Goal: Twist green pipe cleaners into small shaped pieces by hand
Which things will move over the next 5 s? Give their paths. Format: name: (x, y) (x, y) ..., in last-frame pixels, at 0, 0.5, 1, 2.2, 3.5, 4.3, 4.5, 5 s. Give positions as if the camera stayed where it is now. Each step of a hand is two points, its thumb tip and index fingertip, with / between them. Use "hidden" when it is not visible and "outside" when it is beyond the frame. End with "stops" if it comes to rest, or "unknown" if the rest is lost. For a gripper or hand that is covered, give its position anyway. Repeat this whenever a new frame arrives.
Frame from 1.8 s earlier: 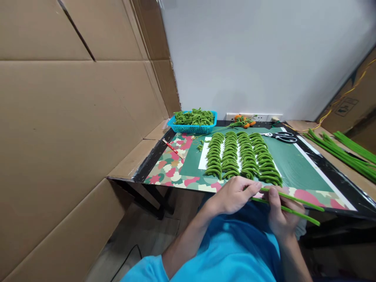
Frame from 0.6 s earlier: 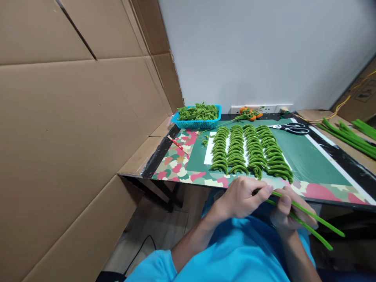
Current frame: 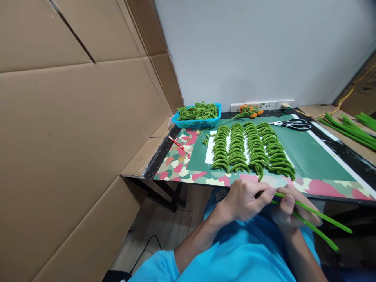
left hand: (276, 191)/(258, 203) (277, 191)/(257, 203) (276, 193)/(258, 204) (275, 203)/(262, 210) (271, 199)/(260, 210) (273, 202)/(261, 213) stops

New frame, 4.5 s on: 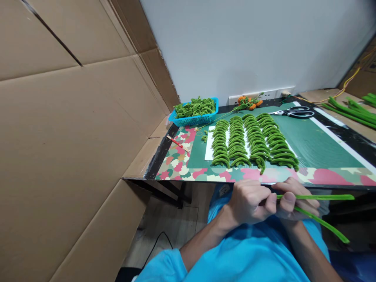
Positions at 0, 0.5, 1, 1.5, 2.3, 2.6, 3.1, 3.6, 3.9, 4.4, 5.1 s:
bunch of long green pipe cleaners: (288, 201) (288, 202) (286, 203) (284, 204) (284, 204) (283, 203) (283, 204) (266, 197) (272, 199) (287, 194) (286, 179)
left hand: (276, 195)/(264, 206) (276, 196)/(263, 206) (275, 199)/(263, 207) (272, 204)/(261, 210) (274, 204)/(260, 210) (273, 204)/(261, 209) (273, 205)/(260, 210) (251, 182)/(252, 198) (268, 194)/(253, 207) (277, 198)/(262, 212) (274, 169)/(255, 184)
right hand: (282, 189)/(272, 188) (283, 189)/(271, 188) (285, 192)/(271, 188) (281, 194)/(269, 189) (282, 194)/(268, 188) (281, 195)/(269, 189) (280, 195)/(269, 189) (277, 195)/(267, 188) (293, 189)/(278, 196) (297, 173)/(285, 189) (280, 169)/(274, 181)

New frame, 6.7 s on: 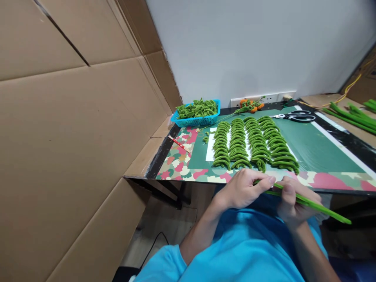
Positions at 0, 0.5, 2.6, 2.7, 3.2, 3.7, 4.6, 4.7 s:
bunch of long green pipe cleaners: (289, 195) (288, 197) (293, 206) (293, 207) (293, 206) (293, 206) (289, 207) (292, 202)
left hand: (279, 181)/(259, 193) (282, 182)/(258, 194) (276, 195)/(264, 206) (277, 197)/(264, 207) (274, 197)/(264, 208) (273, 197)/(265, 208) (270, 206)/(257, 214) (272, 201)/(261, 210)
right hand: (283, 184)/(272, 190) (282, 186)/(273, 192) (283, 193)/(272, 195) (285, 194)/(273, 196) (285, 193)/(273, 195) (285, 194)/(272, 195) (287, 192)/(272, 195) (291, 190)/(274, 195)

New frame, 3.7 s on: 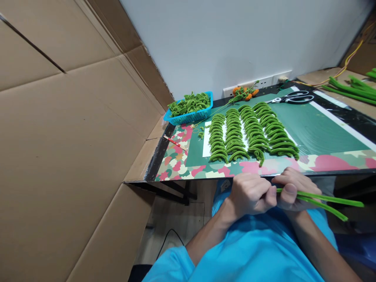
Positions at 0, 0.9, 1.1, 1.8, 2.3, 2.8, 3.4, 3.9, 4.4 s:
left hand: (273, 187)/(266, 198) (272, 195)/(258, 205) (273, 190)/(262, 201) (277, 174)/(263, 189) (276, 175)/(263, 190) (275, 180)/(264, 191) (277, 186)/(265, 196) (273, 190)/(264, 199) (272, 193)/(263, 204)

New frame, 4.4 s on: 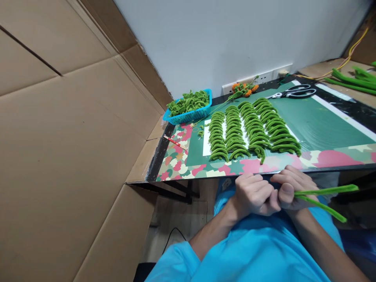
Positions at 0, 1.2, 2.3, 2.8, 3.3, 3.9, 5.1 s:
bunch of long green pipe cleaners: (293, 194) (296, 194) (298, 189) (297, 186) (295, 189) stops
left hand: (273, 190)/(264, 201) (282, 179)/(265, 193) (284, 177)/(258, 188) (284, 177)/(258, 188) (283, 178)/(258, 189) (279, 180)/(262, 194) (278, 186)/(268, 196)
right hand: (284, 181)/(271, 183) (281, 182)/(272, 185) (282, 175)/(273, 184) (284, 174)/(271, 176) (281, 175)/(269, 178) (280, 176)/(269, 178) (283, 179)/(271, 179)

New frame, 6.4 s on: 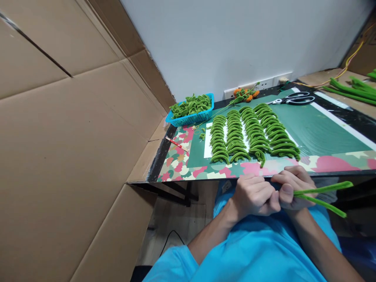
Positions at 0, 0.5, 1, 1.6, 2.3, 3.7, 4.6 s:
bunch of long green pipe cleaners: (291, 193) (288, 193) (288, 193) (288, 193) (286, 194) (287, 195) (274, 193)
left hand: (278, 194)/(266, 200) (272, 195)/(264, 202) (272, 195)/(264, 203) (272, 195)/(264, 202) (273, 196)/(263, 203) (275, 198)/(263, 203) (268, 188)/(260, 205)

